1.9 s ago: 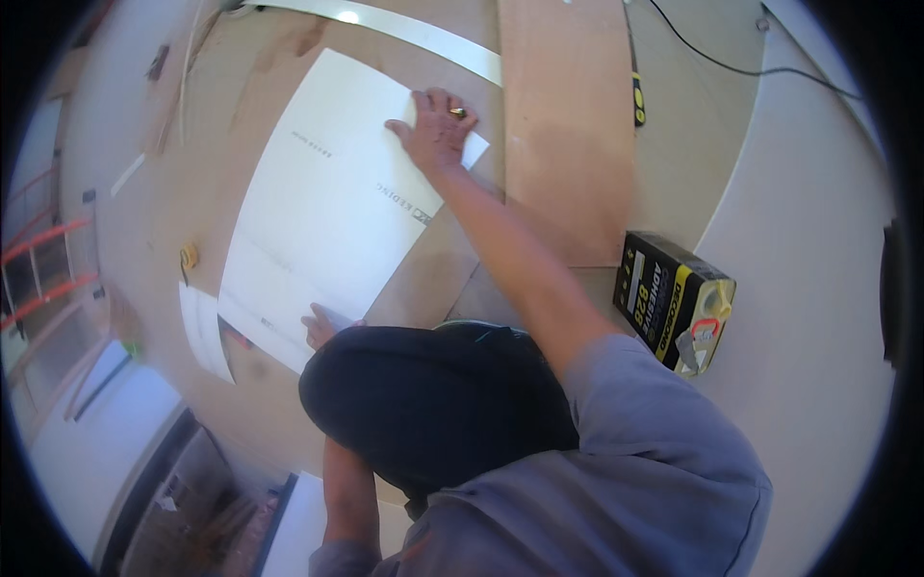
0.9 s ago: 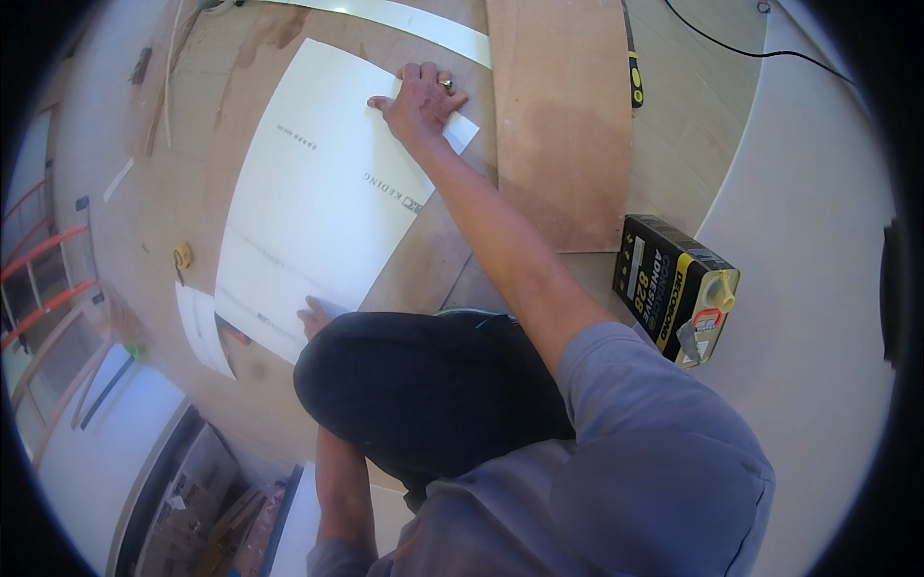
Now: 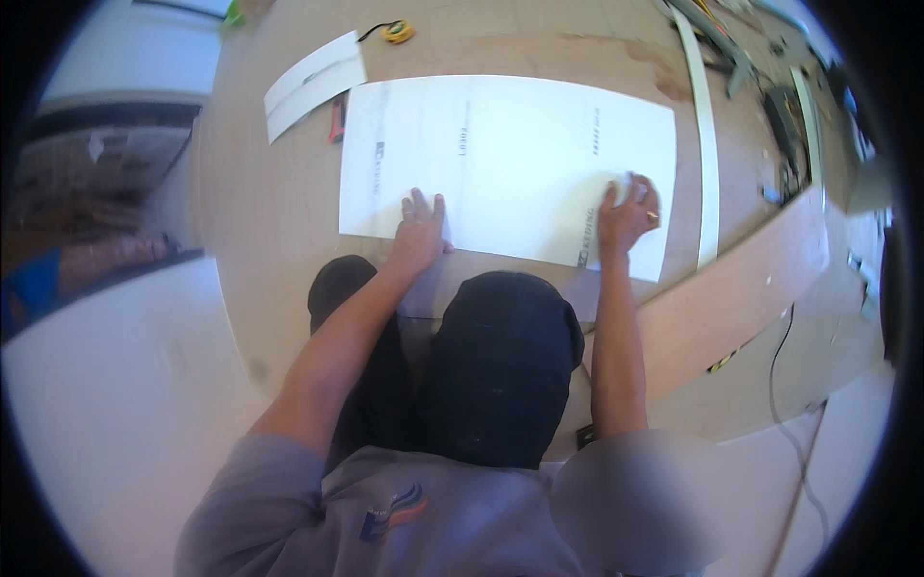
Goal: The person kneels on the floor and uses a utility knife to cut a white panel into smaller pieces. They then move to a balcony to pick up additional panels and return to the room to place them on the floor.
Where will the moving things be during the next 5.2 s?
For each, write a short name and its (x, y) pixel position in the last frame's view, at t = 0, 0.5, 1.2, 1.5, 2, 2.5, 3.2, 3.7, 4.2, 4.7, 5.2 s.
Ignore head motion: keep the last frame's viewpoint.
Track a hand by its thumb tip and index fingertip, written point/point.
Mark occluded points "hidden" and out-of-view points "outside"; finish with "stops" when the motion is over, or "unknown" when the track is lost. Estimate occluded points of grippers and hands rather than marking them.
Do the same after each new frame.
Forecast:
red and black utility knife: (338, 118) (338, 118) (338, 118) (338, 118) (347, 113) (351, 150) (389, 159) (411, 105) stops
left hand: (448, 246)/(436, 197) (452, 257)/(441, 205) (440, 266)/(433, 239) (442, 260)/(433, 246) (363, 131)/(343, 121) (347, 173)/(357, 152) (385, 161)/(405, 159) (415, 117)/(405, 102) stops
right hand: (605, 184)/(628, 173) (436, 149)/(445, 117) (437, 169)/(442, 131) (450, 206)/(444, 129) (450, 206)/(444, 127) (446, 206)/(439, 126) stops

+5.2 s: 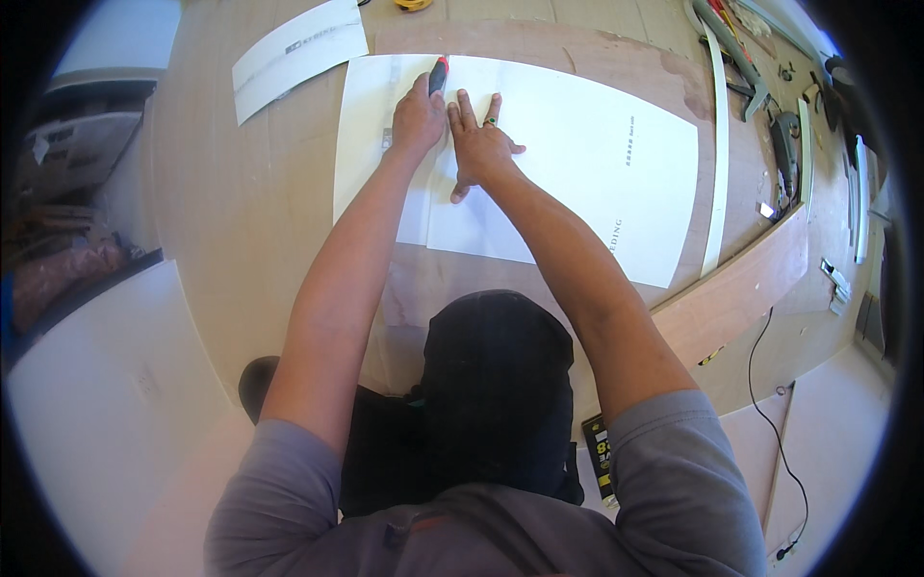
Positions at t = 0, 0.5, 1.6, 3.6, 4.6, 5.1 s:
red and black utility knife: (436, 79) (443, 71) (437, 107) (426, 190) (425, 208) (423, 244)
left hand: (439, 92)/(425, 74) (446, 86)/(433, 77) (442, 127)/(429, 112) (427, 215)/(418, 192) (427, 234)/(414, 210) (427, 270)/(414, 246)
right hand: (462, 198)/(456, 106) (463, 196)/(457, 107) (464, 192)/(456, 104) (460, 196)/(457, 106) (454, 204)/(450, 146) (457, 205)/(451, 149)

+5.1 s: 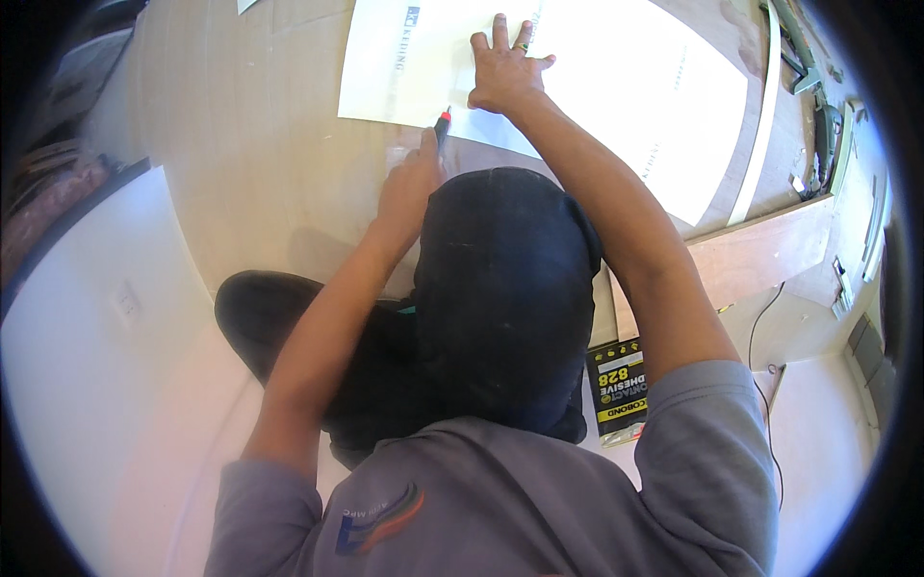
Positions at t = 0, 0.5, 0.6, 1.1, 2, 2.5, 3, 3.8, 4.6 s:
red and black utility knife: (440, 130) (436, 153) (434, 155) outside outside outside outside outside (463, 28)
left hand: (441, 160)/(429, 134) (439, 190)/(424, 159) (440, 190)/(425, 160) outside outside outside outside (474, 12)/outside (464, 55)/(452, 36)
right hand: (482, 96)/(481, 37) (479, 97)/(481, 39) (479, 96)/(483, 35) (484, 106)/(502, 19) (482, 106)/(499, 20) unknown

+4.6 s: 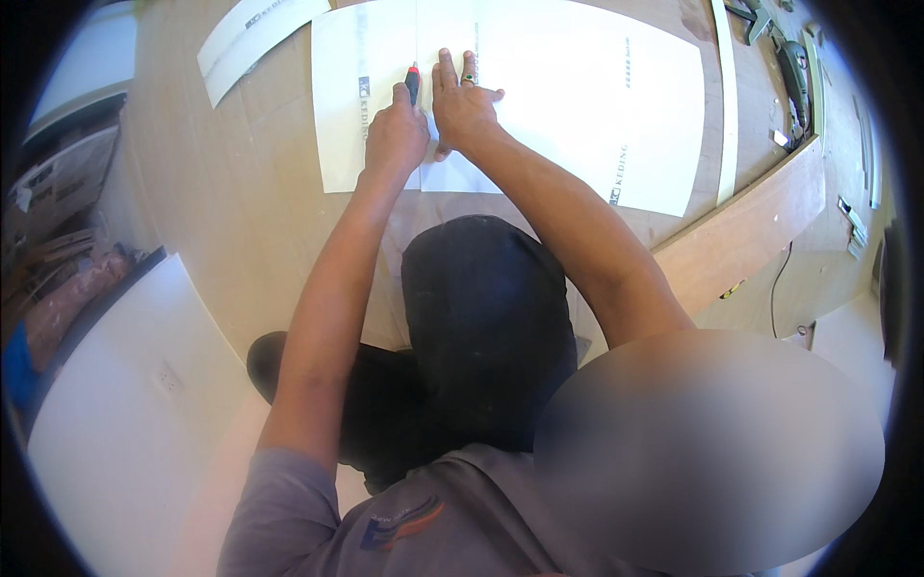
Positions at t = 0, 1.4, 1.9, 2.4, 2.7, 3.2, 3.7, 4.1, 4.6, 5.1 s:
red and black utility knife: (411, 87) (417, 188) (417, 212) (374, 74) (411, 20) (413, 18) (413, 14) (412, 22) (412, 49) (411, 81)
left hand: (418, 113)/(404, 96) (426, 216)/(407, 193) (424, 240)/(410, 219) (384, 97)/(367, 80) (414, 37)/(394, 21) (417, 37)/(396, 21) (421, 35)/(406, 26) (414, 42)/(403, 35) (416, 70)/(402, 58) (416, 108)/(400, 90)

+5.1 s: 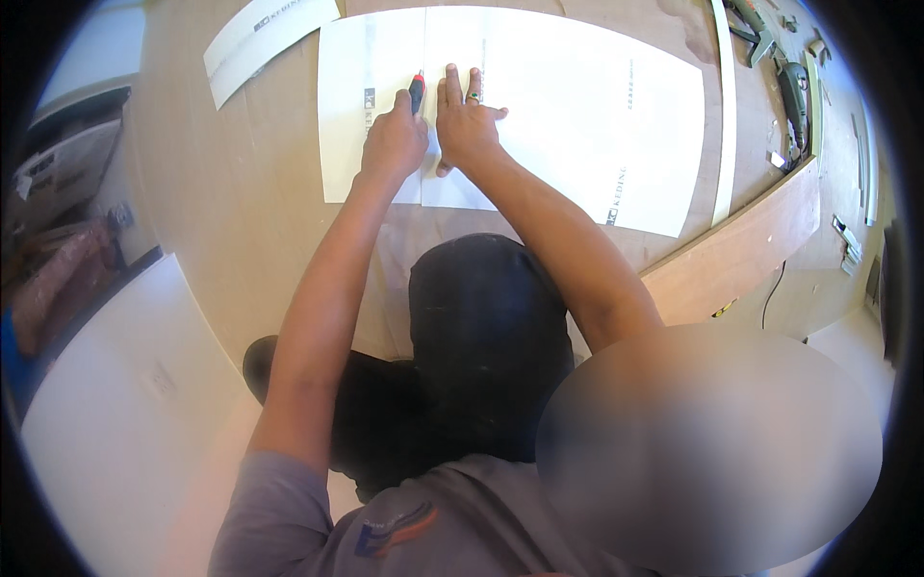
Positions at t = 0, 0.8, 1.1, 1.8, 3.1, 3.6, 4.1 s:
red and black utility knife: (416, 95) (416, 167) (416, 208) (408, 45) (421, 37) (368, 124) (404, 218)
large white laminate panel: (564, 110) (564, 110) (564, 110) (564, 110) (564, 110) (564, 110) (622, 127)
left hand: (420, 123)/(404, 103) (422, 203)/(406, 181) (422, 239)/(406, 216) (411, 69)/(394, 52) (419, 59)/(410, 53) (372, 151)/(356, 137) (402, 232)/(407, 224)
right hand: (448, 169)/(447, 82) (447, 165)/(447, 80) (445, 170)/(448, 78) (454, 170)/(452, 80) (450, 170)/(447, 81) (455, 168)/(446, 79) (483, 131)/(479, 89)

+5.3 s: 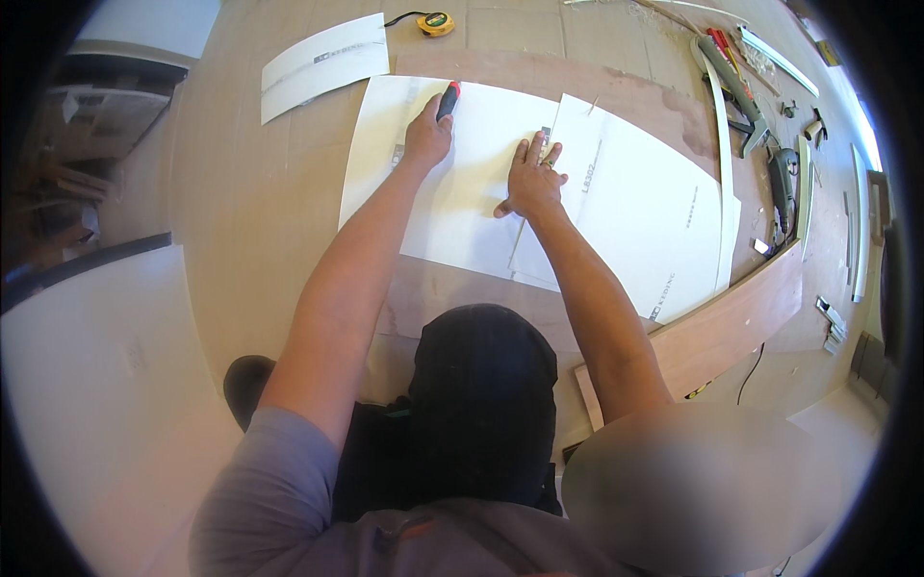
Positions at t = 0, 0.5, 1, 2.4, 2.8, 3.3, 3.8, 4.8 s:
red and black utility knife: (448, 102) (447, 102) (457, 95) (440, 164) (431, 197) (421, 244) (405, 280) (445, 102)
left hand: (447, 117)/(436, 95) (449, 116)/(437, 97) (455, 116)/(447, 103) (433, 185)/(427, 166) (429, 220)/(420, 198) (420, 275)/(409, 245) (401, 305)/(392, 273) (446, 118)/(436, 97)
right hand: (503, 215)/(529, 143) (504, 215)/(528, 141) (504, 215)/(529, 141) (506, 211)/(499, 136) (505, 205)/(499, 130) (499, 212)/(503, 127) (505, 207)/(497, 132) (505, 215)/(497, 134)

